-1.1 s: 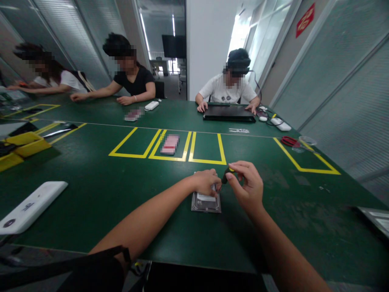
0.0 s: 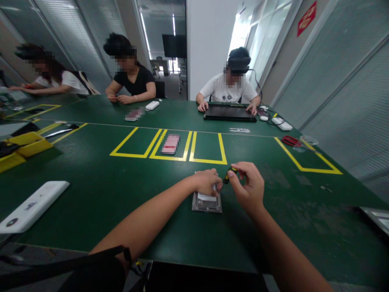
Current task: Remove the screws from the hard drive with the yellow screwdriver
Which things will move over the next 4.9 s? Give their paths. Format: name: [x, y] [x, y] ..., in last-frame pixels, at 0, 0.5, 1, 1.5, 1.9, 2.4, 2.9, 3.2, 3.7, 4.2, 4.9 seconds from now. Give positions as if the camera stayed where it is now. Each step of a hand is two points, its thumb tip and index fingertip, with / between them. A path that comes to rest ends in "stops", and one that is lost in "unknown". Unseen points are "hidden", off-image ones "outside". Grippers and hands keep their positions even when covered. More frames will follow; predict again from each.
yellow and black screwdriver: [228, 177] [227, 177] [227, 176] [227, 176] [228, 176] [229, 177] [233, 175] [246, 174] [241, 182] [235, 181] [236, 185]
left hand: [218, 197]/[219, 190] [218, 197]/[219, 190] [219, 197]/[220, 190] [218, 197]/[220, 189] [218, 197]/[220, 189] [211, 194]/[213, 186] [205, 197]/[206, 189] [206, 214]/[208, 189] stops
right hand: [232, 173]/[232, 168] [229, 175]/[231, 168] [232, 174]/[230, 167] [230, 173]/[231, 166] [230, 175]/[233, 162] [227, 177]/[229, 170] [231, 176]/[230, 171] [243, 176]/[242, 169] [245, 191]/[235, 184] [240, 190]/[231, 186] [259, 187]/[253, 181]

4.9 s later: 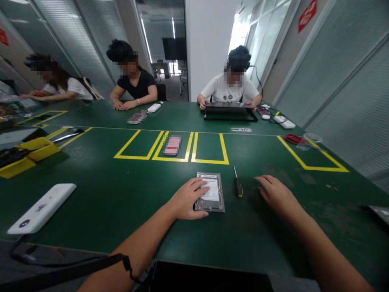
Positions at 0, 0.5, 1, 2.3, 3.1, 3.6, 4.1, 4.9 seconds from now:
right hand: [262, 186]/[256, 181] [318, 184]/[324, 188] unknown

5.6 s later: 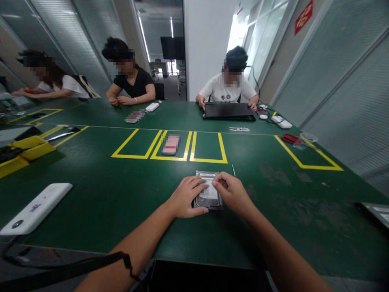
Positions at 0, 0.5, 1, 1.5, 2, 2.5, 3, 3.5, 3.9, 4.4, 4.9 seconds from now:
small silver screw: [213, 182] [206, 188] [207, 188] [200, 184] [196, 173] [194, 176] [195, 189] [196, 199] stops
left hand: [207, 211]/[209, 186] [205, 191]/[205, 188] [206, 191]/[208, 189] [199, 186]/[200, 188] [196, 175]/[196, 174] [193, 177]/[192, 178] [194, 189]/[194, 190] [196, 199]/[194, 199] [197, 202]/[195, 202] stops
right hand: [214, 182]/[215, 185] [207, 187]/[209, 190] [207, 187]/[208, 191] [220, 184]/[218, 185] [213, 197]/[209, 188] [208, 212]/[204, 193] [209, 208]/[205, 191] [208, 205]/[205, 188] stops

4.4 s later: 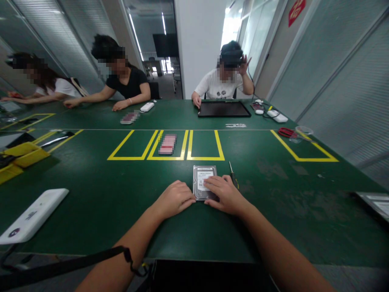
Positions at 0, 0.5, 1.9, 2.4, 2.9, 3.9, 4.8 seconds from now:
yellow and black screwdriver: [234, 179] [234, 179] [234, 179] [234, 179] [234, 179] [232, 178] [227, 169]
left hand: [195, 201]/[195, 201] [194, 200]/[194, 201] [194, 199]/[194, 200] [194, 200]/[194, 201] [194, 201]/[195, 200] [193, 203]/[187, 198] [193, 205]/[185, 195]
right hand: [207, 202]/[203, 186] [207, 202]/[202, 185] [206, 202]/[203, 185] [207, 201]/[203, 185] [224, 180]/[224, 175] [231, 184]/[234, 179] [233, 165]/[233, 163]

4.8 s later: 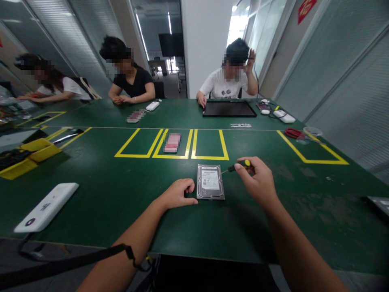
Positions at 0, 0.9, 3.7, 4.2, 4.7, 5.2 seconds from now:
yellow and black screwdriver: [236, 167] [205, 172] [200, 180] stops
right hand: [238, 164]/[238, 163] [201, 173]/[200, 170] [196, 181]/[198, 181] [195, 180]/[194, 180] stops

